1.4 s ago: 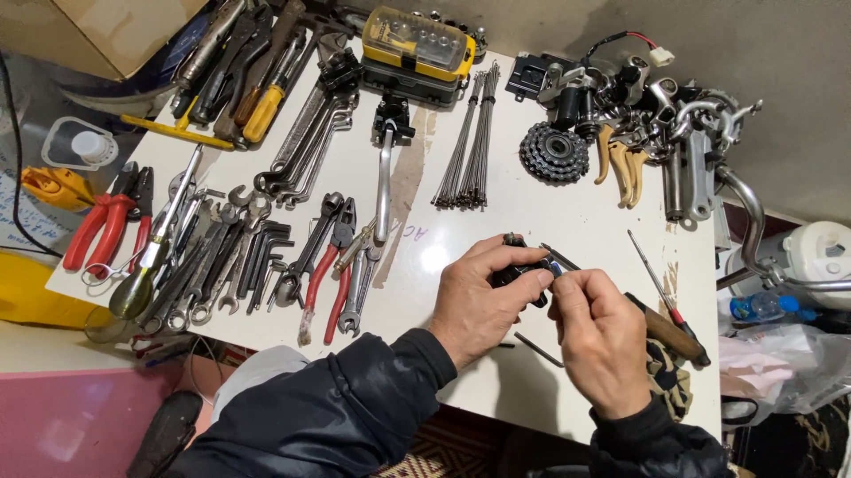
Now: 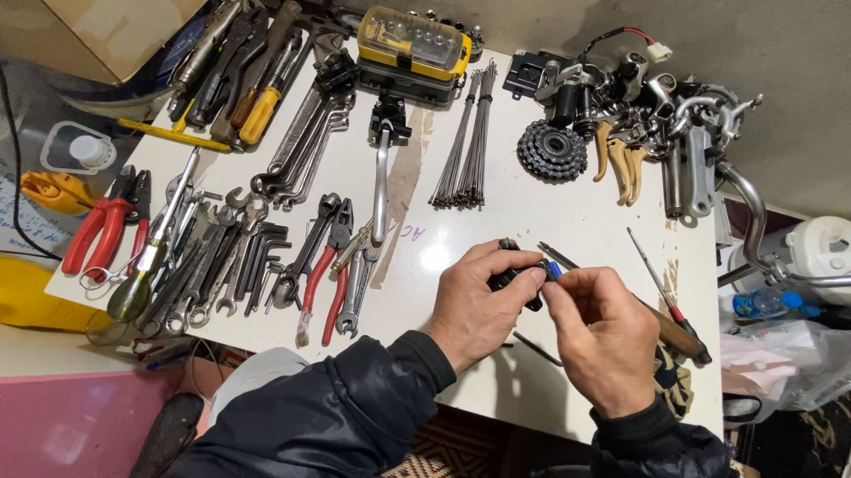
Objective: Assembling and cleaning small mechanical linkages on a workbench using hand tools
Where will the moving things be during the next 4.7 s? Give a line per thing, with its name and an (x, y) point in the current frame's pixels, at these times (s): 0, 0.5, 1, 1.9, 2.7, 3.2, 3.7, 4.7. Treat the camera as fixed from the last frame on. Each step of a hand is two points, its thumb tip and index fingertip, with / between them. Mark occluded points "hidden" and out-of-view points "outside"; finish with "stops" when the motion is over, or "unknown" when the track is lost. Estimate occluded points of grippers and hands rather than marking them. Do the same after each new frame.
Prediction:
right hand: (549, 285)/(556, 287) (553, 283)/(551, 290) (557, 286)/(563, 288) (559, 276)/(551, 285) (550, 277)/(563, 273) (565, 277)/(560, 288) (556, 285)/(561, 287) (563, 281)/(562, 302)

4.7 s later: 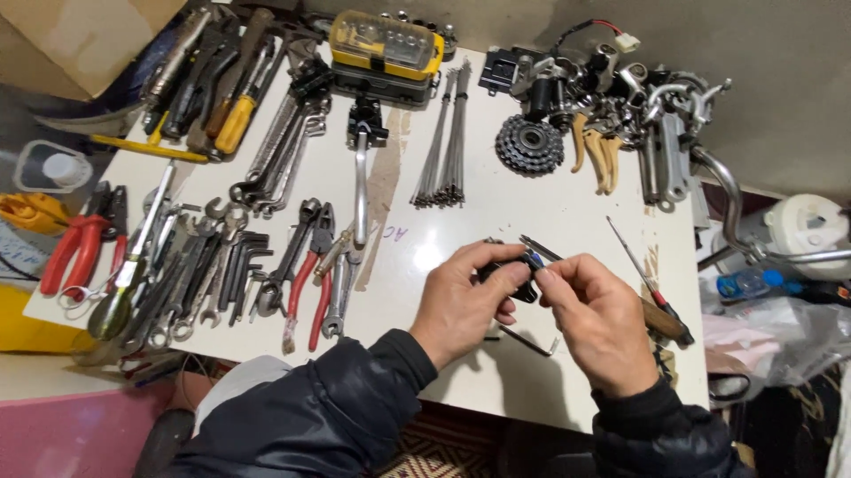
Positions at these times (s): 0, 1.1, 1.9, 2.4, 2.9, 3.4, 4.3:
black mechanical linkage bracket: (507, 271) (512, 287) (515, 288) (514, 288) (519, 285) (515, 284) (511, 288)
camouflage cloth rag: (662, 360) (547, 323) (539, 335) (532, 337) (534, 340) (534, 340) (527, 342)
left hand: (524, 269)/(527, 255) (523, 263)/(516, 257) (533, 279)/(526, 271) (535, 283)/(535, 269) (539, 281)/(537, 262) (536, 283)/(533, 264) (532, 284)/(528, 270)
right hand: (543, 273)/(543, 294) (565, 297)/(570, 267) (557, 292)/(554, 293) (554, 296)/(556, 297) (559, 295)/(558, 289) (548, 294)/(544, 299) (552, 297)/(547, 293)

